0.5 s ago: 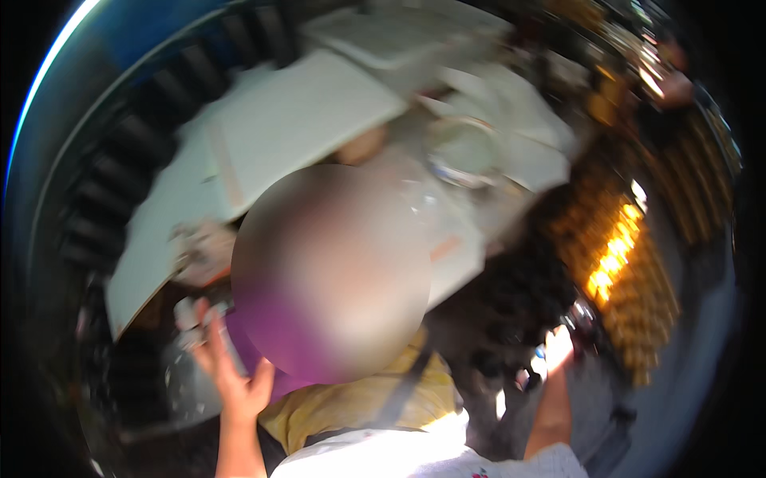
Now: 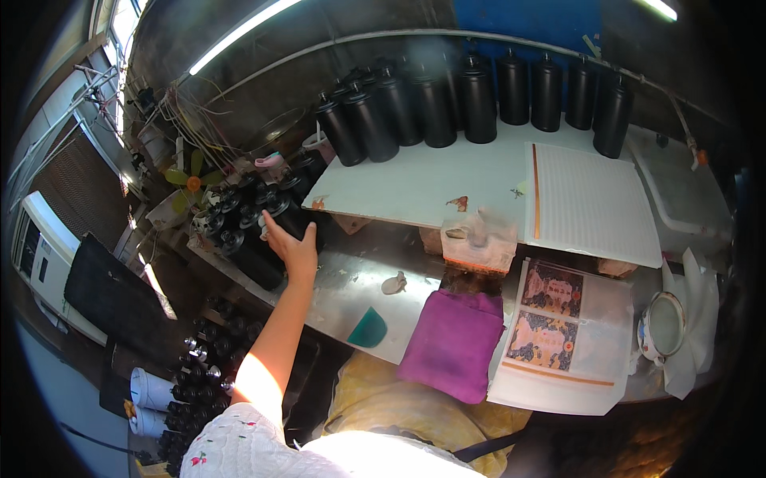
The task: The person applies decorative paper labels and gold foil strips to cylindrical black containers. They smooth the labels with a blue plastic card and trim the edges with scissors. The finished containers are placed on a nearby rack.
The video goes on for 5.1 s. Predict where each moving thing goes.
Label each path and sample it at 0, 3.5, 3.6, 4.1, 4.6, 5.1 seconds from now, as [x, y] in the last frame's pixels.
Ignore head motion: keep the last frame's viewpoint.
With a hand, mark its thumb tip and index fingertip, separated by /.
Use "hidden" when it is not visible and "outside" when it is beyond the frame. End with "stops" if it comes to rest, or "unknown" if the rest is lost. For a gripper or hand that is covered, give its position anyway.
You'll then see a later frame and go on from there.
black cylindrical bottle: [288, 219] hidden hidden hidden [357, 222] [446, 295]
right hand: outside outside outside outside outside [610, 471]/[618, 468]

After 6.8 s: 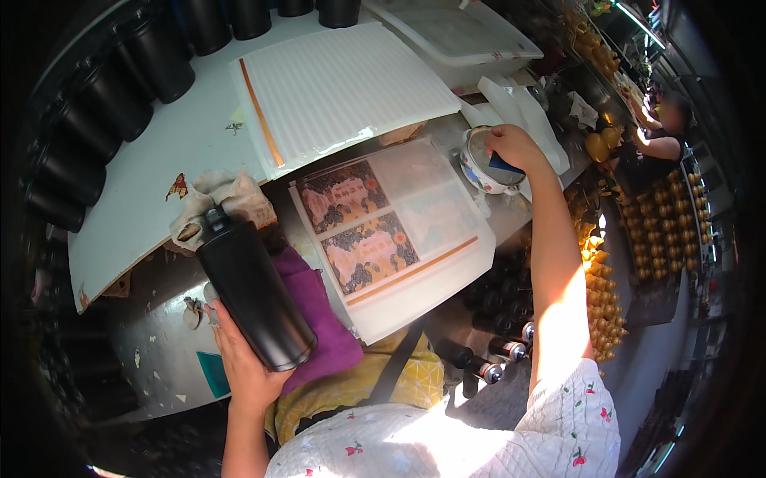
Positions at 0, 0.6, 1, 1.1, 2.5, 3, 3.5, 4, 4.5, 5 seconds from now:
black cylindrical bottle: [254, 293] [259, 293] [262, 288] [266, 287] [261, 289] [261, 290] [241, 305] [257, 289] [249, 300] [249, 300]
ornate black and gold label: [342, 196] [372, 187] [401, 173] [406, 169] [384, 231] [338, 290] [277, 365] [271, 373] [251, 401] [264, 313]
blue plastic card: [503, 164] [437, 233] [427, 197] [432, 189] [424, 237] [384, 290] [364, 332] [336, 385] [325, 341] [317, 308]
left hand: [300, 353]/[217, 302] [304, 352]/[220, 301] [307, 347]/[223, 295] [309, 347]/[226, 294] [296, 351]/[223, 294] [305, 347]/[219, 297] [317, 385]/[201, 301] [306, 349]/[220, 292] [318, 387]/[215, 346] [204, 287]/[211, 289]
right hand: [484, 143]/[490, 151] [421, 197]/[406, 180] [419, 170]/[449, 155] [423, 165]/[452, 153] [423, 190]/[415, 179] [368, 240]/[363, 237] [278, 311]/[272, 302] [304, 340]/[288, 340] [285, 387]/[270, 389] [259, 266]/[264, 260]

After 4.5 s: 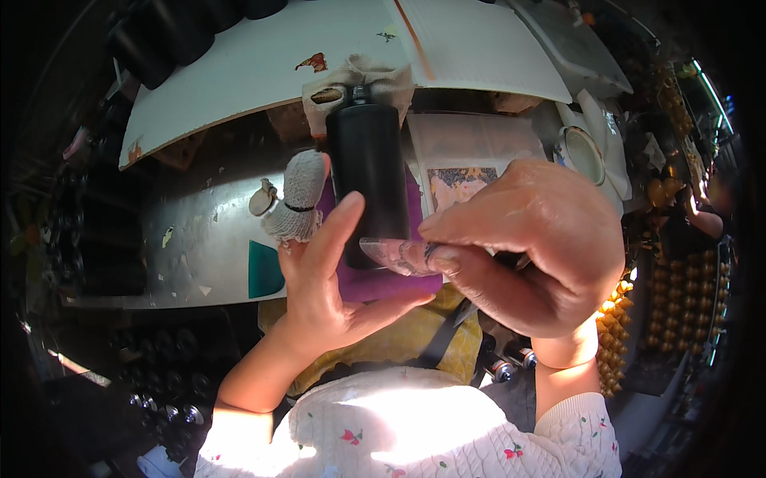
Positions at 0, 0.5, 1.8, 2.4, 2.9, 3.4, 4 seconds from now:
ornate black and gold label: [401, 255] [378, 201] [371, 194] stops
blue plastic card: [465, 228] [447, 206] [427, 192] [422, 192] [440, 226] [444, 261] [441, 274]
left hand: [410, 296]/[344, 197] [326, 152]/[330, 158] [327, 134]/[324, 142] [322, 130]/[321, 136] [319, 164]/[323, 174] [333, 226]/[326, 240] [344, 244]/[326, 254]
right hand: [445, 246]/[450, 232] [405, 147]/[405, 146] [400, 129]/[401, 141] [405, 128]/[406, 143] [409, 172]/[412, 179] [410, 214]/[417, 216] [409, 228]/[420, 230]

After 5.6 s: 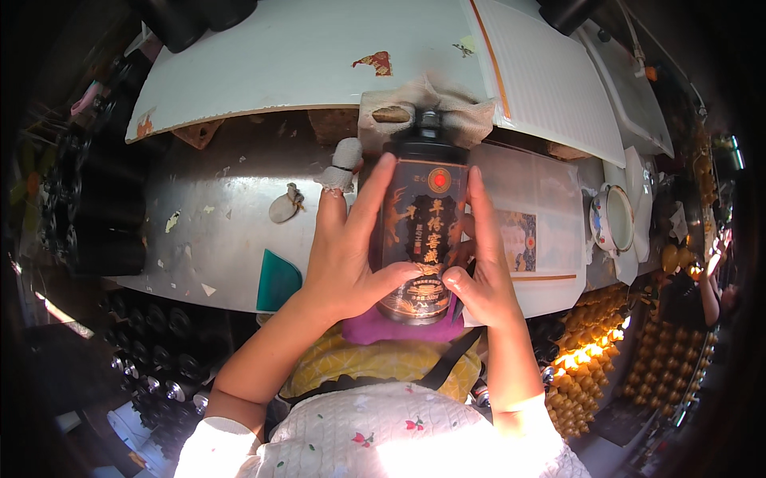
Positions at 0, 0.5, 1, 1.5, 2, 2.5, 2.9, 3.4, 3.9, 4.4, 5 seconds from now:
black cylindrical bottle: [421, 225] [423, 225] [414, 225] [406, 221] [408, 223] [393, 220] [383, 219] [403, 222] [420, 228] [427, 225] [430, 227]
ornate black and gold label: [424, 233] [426, 234] [414, 234] [407, 231] [408, 230] [391, 228] [381, 228] [402, 231] [422, 236] [436, 235] [441, 233]
blue plastic card: [458, 299] [465, 301] [471, 304] [469, 303] [491, 261] [432, 223] [471, 145] [413, 304] [414, 259] [414, 210] [424, 274]
left hand: [425, 274]/[373, 156] [410, 302]/[369, 183] [389, 303]/[363, 198] [381, 313]/[341, 197] [414, 310]/[365, 205] [401, 315]/[346, 200] [392, 319]/[338, 201] [412, 308]/[331, 199] [412, 314]/[330, 221] [415, 301]/[386, 224] [415, 303]/[387, 226]
right hand: [437, 275]/[473, 173] [435, 307]/[468, 188] [434, 299]/[463, 184] [435, 301]/[454, 182] [485, 269]/[518, 225] [447, 251]/[468, 249] [462, 190]/[488, 184] [432, 307]/[439, 306] [434, 257]/[439, 235] [443, 235]/[442, 228] [442, 301]/[445, 294]

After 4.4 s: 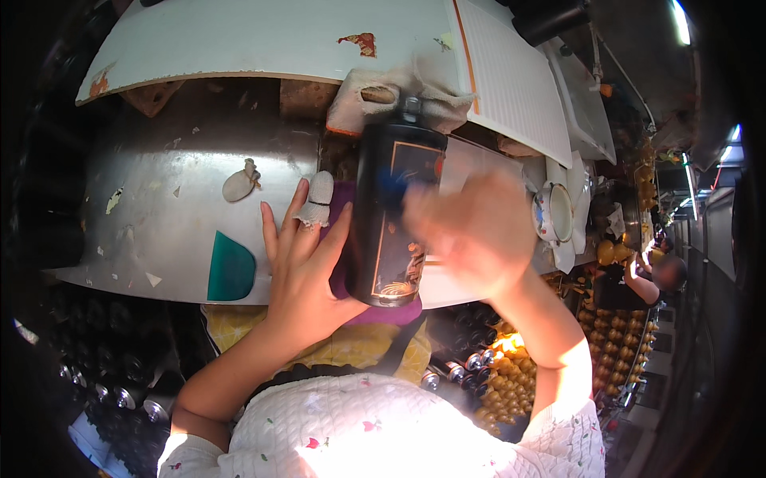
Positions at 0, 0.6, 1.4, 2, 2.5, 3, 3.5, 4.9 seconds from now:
black cylindrical bottle: [395, 209] [398, 212] [381, 209] [382, 205] [366, 200] [420, 211] [427, 209] [374, 212]
ornate black and gold label: [405, 220] [410, 218] [383, 215] [381, 213] [363, 208] [419, 220] [424, 218] [375, 221]
blue plastic card: [397, 191] [404, 257] [424, 280] [397, 319] [400, 304] [477, 268] [488, 157] [547, 226]
gold foil strip: [468, 55] [468, 55] [468, 55] [468, 55] [468, 55] [468, 55] [468, 55] [529, 110]
left hand: [378, 286]/[354, 206] [378, 288]/[356, 208] [349, 308]/[370, 309] [375, 294]/[360, 228] [362, 301]/[328, 225] [411, 261]/[400, 125] [412, 290]/[389, 151] [368, 310]/[341, 192]
right hand: [423, 218]/[427, 210] [419, 283]/[426, 276] [428, 285]/[449, 269] [410, 331]/[418, 329] [409, 318]/[430, 313] [481, 230]/[474, 225] [507, 104]/[501, 106] [565, 169]/[557, 165]

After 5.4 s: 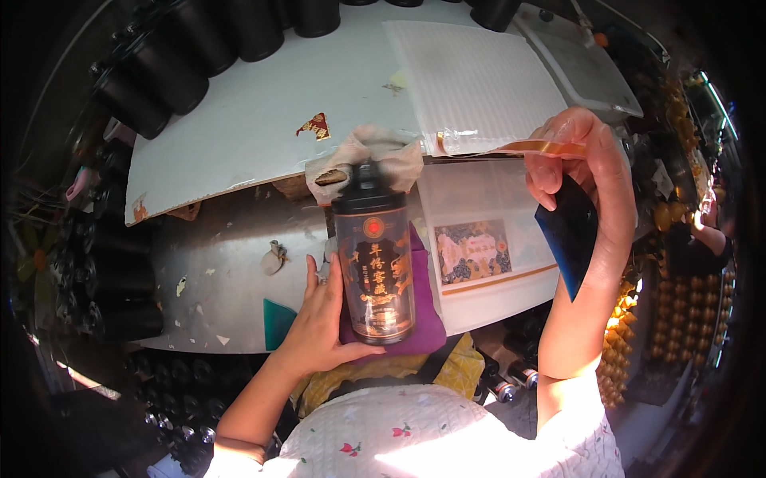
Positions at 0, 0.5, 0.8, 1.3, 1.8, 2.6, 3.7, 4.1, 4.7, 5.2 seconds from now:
black cylindrical bottle: [375, 263] [379, 262] [379, 262] [379, 262] [379, 262] [379, 262] [379, 262] [379, 262] [386, 256] [388, 255]
ornate black and gold label: [376, 270] [380, 271] [380, 271] [380, 271] [380, 271] [380, 271] [380, 271] [380, 271] [391, 266] [392, 265]
blue plastic card: [567, 237] [537, 280] [496, 254] [484, 276] [469, 272] [499, 249] stops
gold foil strip: [515, 149] [440, 208] [396, 208] [400, 216] [410, 240] [390, 209] [406, 210] [405, 210] [434, 213] [422, 209]
left hand: [384, 351]/[330, 253] [399, 258]/[376, 230] [322, 235]/[313, 238] [323, 218]/[320, 179] [361, 251]/[353, 261] [326, 212]/[320, 215] [328, 212]/[325, 213] [327, 212]/[322, 211] [411, 294]/[366, 231] [415, 287]/[347, 209]
right hand: [597, 128]/[556, 152] [489, 226]/[515, 200] [480, 192]/[485, 191] [477, 226]/[491, 218] [460, 222]/[483, 197] [499, 194]/[508, 186] [504, 192]/[510, 181] [505, 193]/[511, 182] [511, 189]/[515, 181] [510, 189]/[516, 182]

